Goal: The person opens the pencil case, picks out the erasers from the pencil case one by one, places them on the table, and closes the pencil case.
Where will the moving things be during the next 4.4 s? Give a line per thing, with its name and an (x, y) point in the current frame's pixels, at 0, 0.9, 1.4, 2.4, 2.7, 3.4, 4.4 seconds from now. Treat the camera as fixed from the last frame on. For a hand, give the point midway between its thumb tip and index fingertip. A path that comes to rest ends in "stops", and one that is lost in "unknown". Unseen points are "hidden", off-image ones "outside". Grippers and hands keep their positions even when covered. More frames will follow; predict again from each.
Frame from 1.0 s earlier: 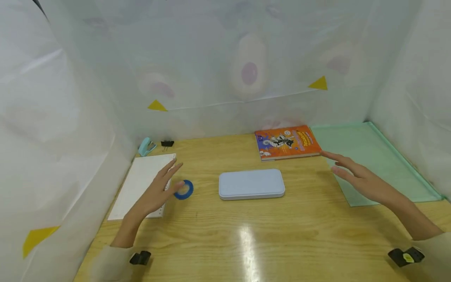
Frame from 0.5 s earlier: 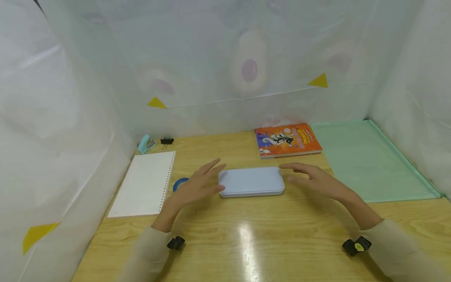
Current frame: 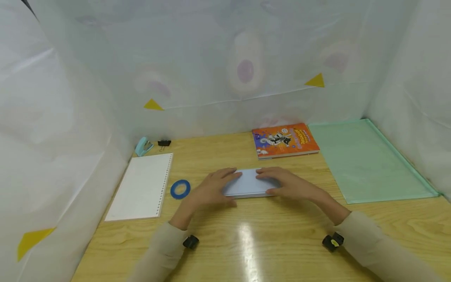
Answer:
light blue pencil case: (248, 183) (245, 180) (242, 174) (241, 173) (243, 176) (249, 184) (249, 174)
left hand: (241, 188) (241, 182) (242, 175) (242, 171) (243, 176) (234, 176) (229, 184)
right hand: (264, 185) (257, 181) (252, 174) (251, 172) (252, 176) (259, 173) (278, 156)

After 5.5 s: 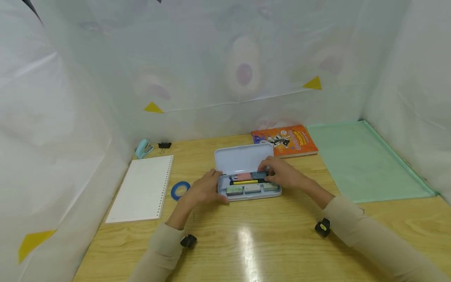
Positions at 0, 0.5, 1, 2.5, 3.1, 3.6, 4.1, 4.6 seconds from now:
dark blue-grey eraser: (259, 175) (263, 173) (287, 164) (290, 165) stops
light pink eraser: (244, 176) (244, 176) (244, 176) (244, 176) (244, 178) (251, 174) (287, 161) (308, 162)
right hand: (264, 176) (268, 174) (291, 164) (252, 175) (247, 180) (256, 175) (293, 161) (312, 161)

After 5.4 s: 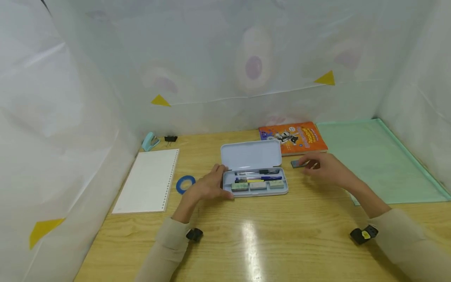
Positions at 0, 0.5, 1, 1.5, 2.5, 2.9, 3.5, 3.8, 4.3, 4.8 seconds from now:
pale green eraser: (276, 183) (276, 183) (277, 183) (297, 170) hidden hidden hidden hidden hidden (301, 172)
pale green eraser: hidden hidden hidden (276, 185) (276, 185) (276, 185) (277, 185) (278, 186) (300, 173) (320, 171)
right hand: (301, 168) (282, 184) (283, 183) (302, 172) (291, 177) (281, 188) (278, 188) (279, 188) (303, 172) (323, 169)

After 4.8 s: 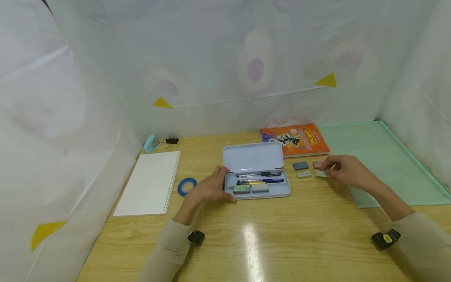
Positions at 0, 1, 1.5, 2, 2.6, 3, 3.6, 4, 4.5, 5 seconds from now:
white eraser: (260, 188) (260, 188) (260, 188) (260, 188) (270, 179) (303, 174) (306, 183) stops
right hand: (325, 171) (287, 179) (265, 189) (264, 190) (276, 182) (308, 176) (311, 178) (288, 183) (261, 188) (264, 190)

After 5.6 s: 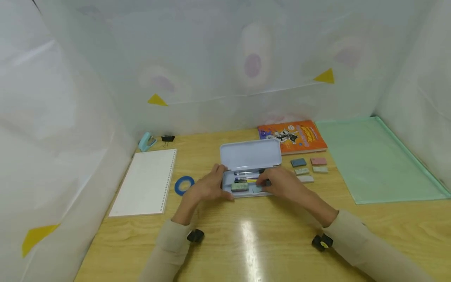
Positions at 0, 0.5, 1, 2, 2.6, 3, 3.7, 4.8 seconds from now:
light blue eraser: (259, 188) (257, 188) (302, 171) (323, 177) stops
green patterned eraser: (240, 186) (240, 186) (240, 186) (240, 186) (240, 186) (240, 187) (291, 180) (308, 188)
right hand: (262, 189) (261, 188) (304, 173) (321, 173) (252, 185) (246, 187) (297, 182) (282, 179)

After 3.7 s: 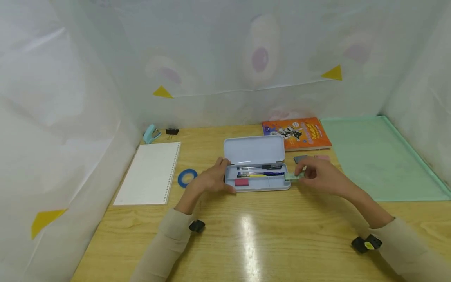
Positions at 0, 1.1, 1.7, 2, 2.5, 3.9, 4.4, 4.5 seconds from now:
green patterned eraser: (294, 176) (310, 185) stops
dark pink eraser: (242, 183) (242, 183) (242, 183) (242, 184) (243, 185) (332, 183) stops
right hand: (300, 179) (285, 175) (245, 187) (247, 188) (248, 185) (339, 181) (332, 173) (326, 167)

